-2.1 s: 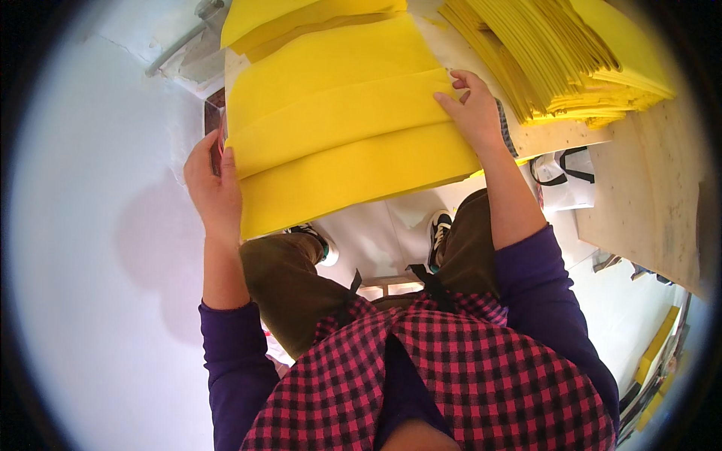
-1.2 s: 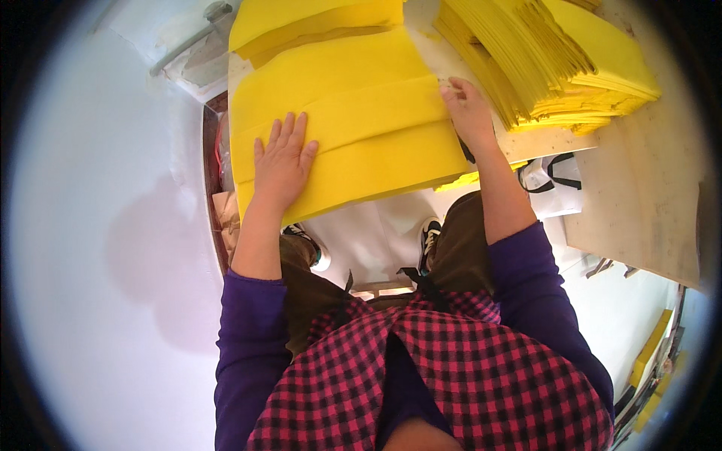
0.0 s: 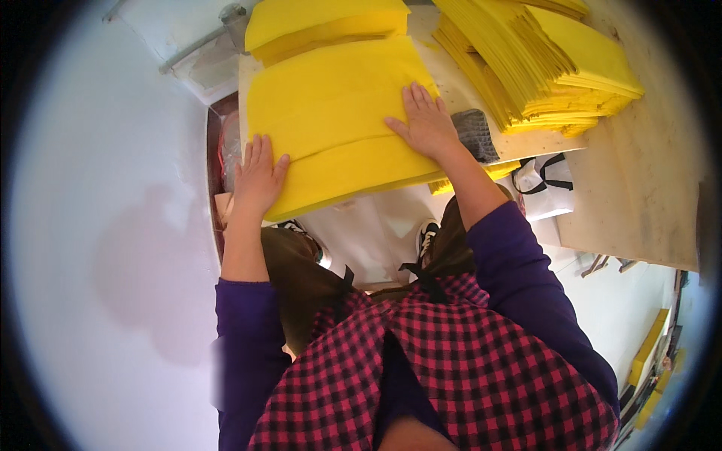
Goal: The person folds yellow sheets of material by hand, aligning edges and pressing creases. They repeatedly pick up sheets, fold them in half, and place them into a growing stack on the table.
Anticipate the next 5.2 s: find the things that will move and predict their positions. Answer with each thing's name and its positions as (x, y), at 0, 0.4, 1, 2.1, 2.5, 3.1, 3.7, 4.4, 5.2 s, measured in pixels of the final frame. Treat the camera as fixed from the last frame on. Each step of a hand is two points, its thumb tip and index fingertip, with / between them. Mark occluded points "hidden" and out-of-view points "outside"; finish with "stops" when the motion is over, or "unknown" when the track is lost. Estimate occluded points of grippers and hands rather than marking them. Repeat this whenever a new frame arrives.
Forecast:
folded bunch of yellow sheets: (336, 110) (335, 104) (344, 101) (340, 102) (342, 98) (346, 120) (343, 125) (345, 117) (348, 130)
left hand: (284, 155)/(262, 137) (390, 118)/(377, 90) (299, 136)/(280, 116) (237, 157)/(245, 153) (246, 142)/(240, 133) (240, 150)/(235, 143) (246, 116)/(250, 113) (244, 121)/(245, 113) (219, 140)/(230, 125)

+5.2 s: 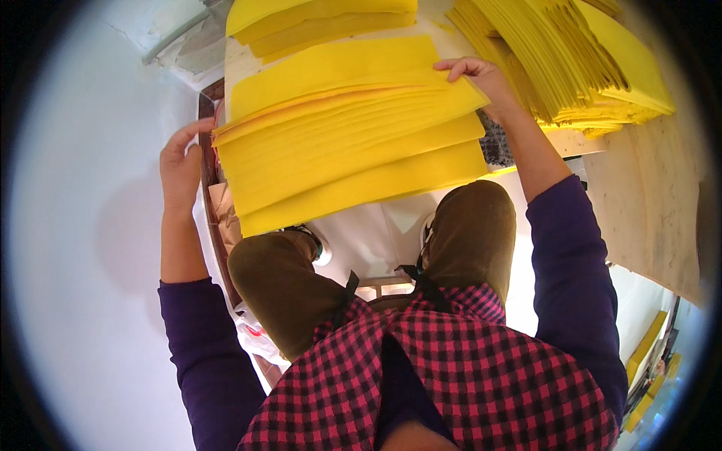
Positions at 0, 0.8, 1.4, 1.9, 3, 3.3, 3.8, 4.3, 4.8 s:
left hand: (199, 144)/(210, 125) (331, 115)/(324, 95) (332, 116)/(328, 93) (337, 124)/(335, 102) (327, 120)/(300, 97) (325, 120)/(295, 98) (320, 124)/(288, 102) (278, 130)/(239, 117) (312, 121)/(275, 106)
right hand: (450, 76)/(451, 79) (470, 69)/(458, 61) (480, 55)/(451, 56) (431, 57)/(431, 39) unknown

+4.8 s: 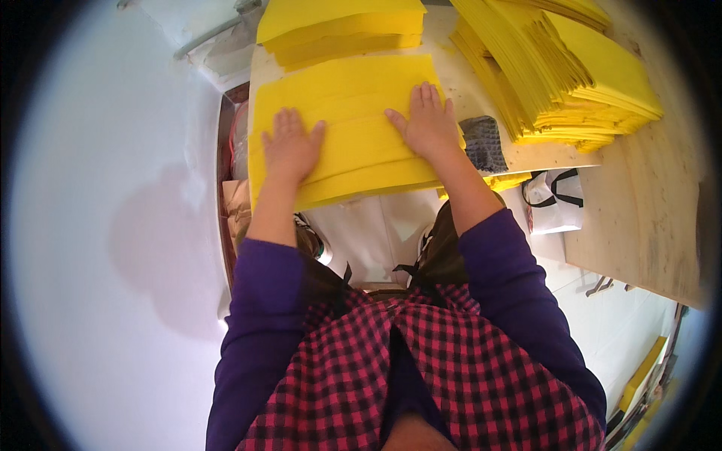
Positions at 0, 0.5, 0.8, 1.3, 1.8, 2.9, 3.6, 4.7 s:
folded bunch of yellow sheets: (355, 138) (348, 137) (355, 137) (365, 128) (357, 121) hidden (613, 60) (614, 71)

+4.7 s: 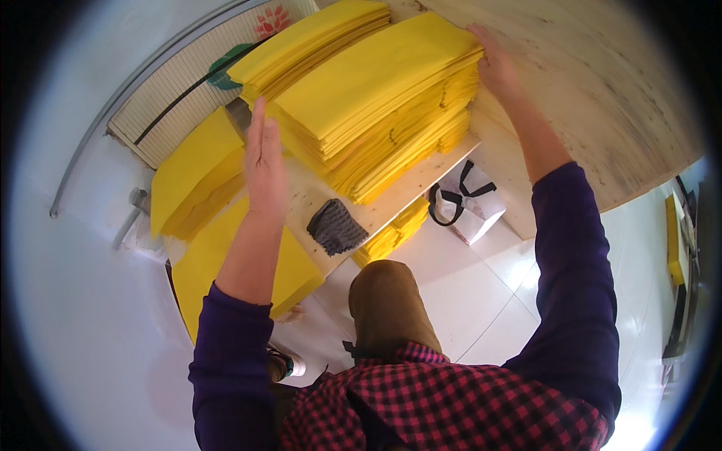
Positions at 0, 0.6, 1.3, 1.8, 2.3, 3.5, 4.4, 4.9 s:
flat bunch of yellow sheets: (214, 265) (214, 265) (214, 265) (214, 265) (214, 265) (214, 265) (222, 286) (220, 284)
left hand: (277, 128)/(265, 103) (287, 96)/(281, 94) (195, 243)/(189, 216) (204, 382)/(195, 368) (200, 384)/(195, 368) (195, 364)/(197, 355) (191, 286)/(192, 283) (189, 287)/(188, 283)
right hand: (482, 54)/(470, 27) (444, 128)/(448, 105) (386, 299)/(392, 268) (376, 306)/(377, 274) (355, 236)/(356, 223) (315, 242)/(312, 235) (262, 212)/(266, 204) (258, 209)/(264, 204)

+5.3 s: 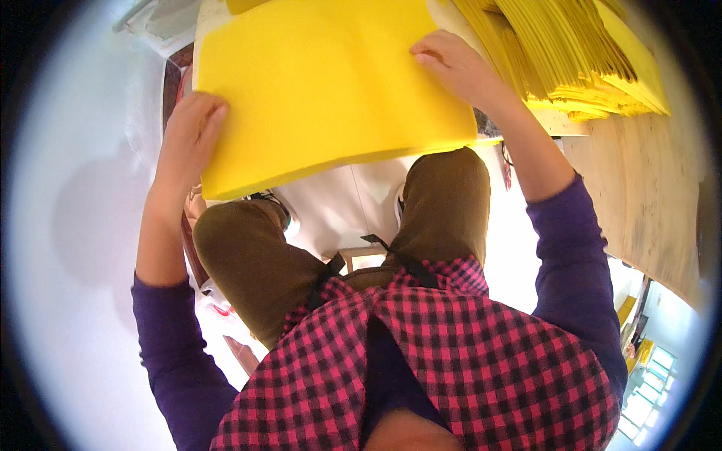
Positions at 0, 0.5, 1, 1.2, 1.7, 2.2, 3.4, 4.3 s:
flat bunch of yellow sheets: (327, 81) (328, 79) (329, 78) (327, 69) (325, 68) (324, 68) (323, 77) (329, 60)
left hand: (219, 102)/(218, 97) (217, 115)/(218, 108) (210, 123)/(210, 117) (212, 91)/(212, 86) (207, 98)/(207, 95) (199, 103)/(200, 102) (205, 140)/(210, 138) (222, 131)/(221, 105)
right hand: (422, 48)/(420, 43) (431, 64)/(428, 59) (440, 72)/(438, 63) (427, 36)/(427, 34) (429, 43)/(428, 40) (428, 45)/(428, 42) (440, 93)/(437, 84) (443, 85)/(443, 58)

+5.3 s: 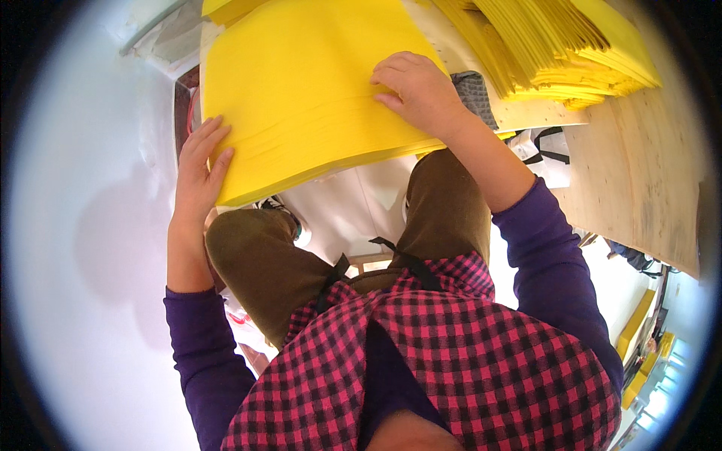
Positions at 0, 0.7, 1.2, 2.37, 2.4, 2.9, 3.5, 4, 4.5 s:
flat bunch of yellow sheets: (318, 74) (310, 76) (308, 75) (306, 82) (305, 83) (305, 85) (322, 80) (326, 75) (328, 75)
left hand: (227, 149)/(226, 129) (229, 148)/(226, 127) (229, 148)/(227, 126) (228, 154)/(226, 133) (228, 153)/(226, 134) (224, 154)/(223, 140) (211, 133)/(211, 119) (203, 137)/(204, 124) (216, 121)/(213, 94)
right hand: (383, 96)/(381, 80) (378, 92)/(380, 86) (373, 95)/(374, 85) (378, 102)/(379, 95) (378, 101)/(379, 94) (380, 100)/(380, 91) (456, 62)/(447, 57) (452, 63)/(439, 58) (461, 68)/(450, 62)

